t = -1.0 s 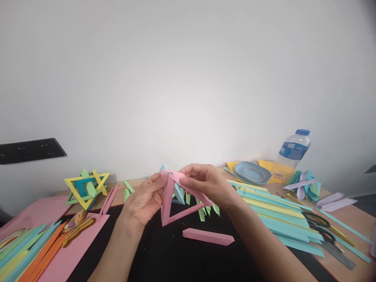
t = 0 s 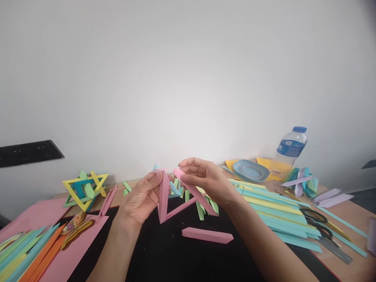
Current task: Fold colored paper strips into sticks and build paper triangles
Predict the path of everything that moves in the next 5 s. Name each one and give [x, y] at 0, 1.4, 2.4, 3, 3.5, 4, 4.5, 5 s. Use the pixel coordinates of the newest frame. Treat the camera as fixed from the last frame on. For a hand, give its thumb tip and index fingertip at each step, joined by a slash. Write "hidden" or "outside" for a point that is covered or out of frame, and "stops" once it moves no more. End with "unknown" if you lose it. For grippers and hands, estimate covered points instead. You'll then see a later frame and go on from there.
right hand: [180, 176]/[179, 170] [192, 169]/[198, 174] [193, 158]/[195, 166] [179, 176]/[177, 180] [176, 175]/[177, 179] [176, 178]/[177, 181] [176, 177]/[173, 168] [176, 176]/[168, 169]

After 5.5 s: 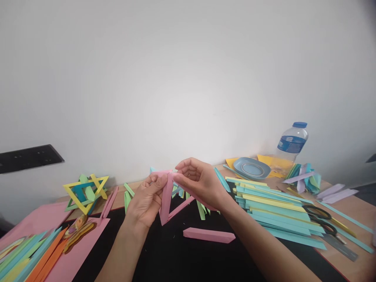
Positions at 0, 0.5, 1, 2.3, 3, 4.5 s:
folded pink paper stick: [196, 197] [196, 196] [194, 196] [195, 199] [190, 192] [180, 195]
left hand: [167, 177]/[159, 177] [168, 175]/[155, 180] [169, 176]/[152, 183] [169, 177]/[154, 183] [170, 179]/[161, 177] [174, 180]/[176, 180]

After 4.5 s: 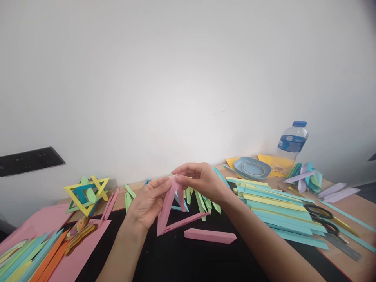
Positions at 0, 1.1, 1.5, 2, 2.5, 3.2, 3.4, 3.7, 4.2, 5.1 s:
pink paper triangle frame: [166, 208] [168, 218] [168, 220] [166, 221] [165, 214] [163, 211] [163, 208] [161, 207] [163, 207] [173, 202]
folded pink paper stick: [180, 196] [192, 198] [194, 201] [187, 195] [189, 195] [192, 200] [192, 200] [190, 199] [188, 201] hidden
left hand: [175, 181]/[177, 181] [173, 188]/[173, 183] [175, 188]/[176, 182] [175, 189]/[176, 183] [170, 184]/[169, 178] [165, 175]/[171, 175] [158, 170]/[170, 172] [167, 180]/[167, 173] [178, 191]/[172, 180] [177, 187]/[175, 182]
right hand: [175, 180]/[173, 177] [174, 184]/[173, 189] [174, 185]/[175, 189] [173, 186]/[175, 189] [180, 180]/[175, 170] [182, 181]/[173, 170] [184, 177]/[175, 168] [181, 179]/[174, 173] [181, 186]/[174, 180] [179, 184]/[177, 180]

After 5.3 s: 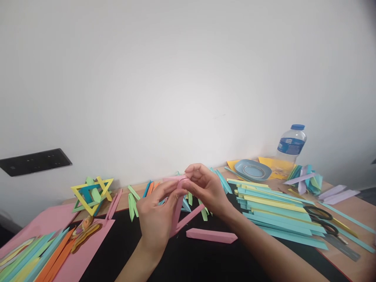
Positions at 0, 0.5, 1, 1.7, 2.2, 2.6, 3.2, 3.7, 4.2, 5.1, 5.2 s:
pink paper triangle frame: [176, 211] [183, 226] [182, 227] [182, 226] [185, 226] [185, 222] [162, 273] [161, 270] [161, 269] [165, 259] [166, 258]
left hand: [183, 188]/[182, 184] [181, 189]/[177, 190] [183, 191]/[179, 191] [182, 189]/[180, 191] [183, 192]/[181, 202] [182, 187]/[182, 192] [167, 237]/[168, 229] [169, 238]/[169, 232] [168, 240]/[169, 232] [168, 233]/[173, 227] [169, 234]/[174, 227]
right hand: [183, 183]/[185, 175] [186, 191]/[184, 180] [186, 191]/[183, 181] [178, 193]/[181, 183] [179, 200]/[185, 191] [182, 193]/[184, 191] [163, 228]/[167, 230] [172, 229]/[172, 227] [169, 235]/[175, 234] [169, 234]/[170, 227] [170, 234]/[171, 226]

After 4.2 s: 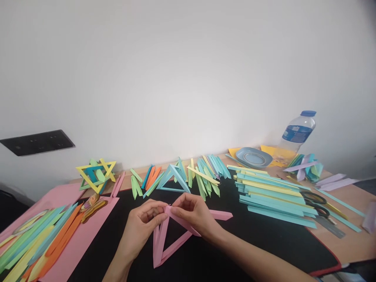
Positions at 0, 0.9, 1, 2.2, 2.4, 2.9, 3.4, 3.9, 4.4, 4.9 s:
pink paper triangle frame: [162, 237] [165, 229] [166, 228] [175, 233] [177, 236] [173, 235] [169, 229] [167, 227] stops
left hand: [168, 214]/[169, 208] [169, 208]/[173, 204] [169, 209]/[174, 203] [166, 215]/[165, 199] [174, 219]/[172, 206] [170, 215]/[171, 205] [168, 205]/[170, 196] [167, 201]/[168, 196] [168, 199]/[169, 194] [169, 200]/[171, 195]
right hand: [169, 210]/[174, 210] [170, 208]/[170, 204] [170, 209]/[171, 203] [184, 206]/[175, 196] [184, 206]/[174, 201] [182, 203]/[176, 203] [186, 205]/[180, 202] [192, 202]/[186, 197] [192, 210]/[190, 207] [189, 207]/[189, 206]

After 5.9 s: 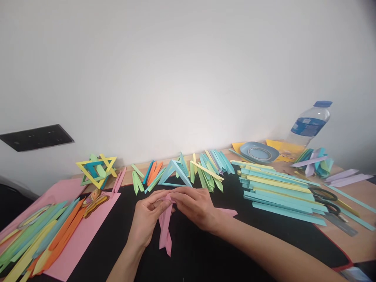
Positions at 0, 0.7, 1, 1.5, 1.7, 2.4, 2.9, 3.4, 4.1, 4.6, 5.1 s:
right hand: [178, 201]/[170, 197] [176, 201]/[169, 200] [174, 199]/[170, 200] [173, 199]/[170, 200] [172, 197]/[168, 197] [171, 199]/[168, 198] [170, 197]/[170, 196] [166, 200]/[169, 197] [167, 199]/[168, 198] stops

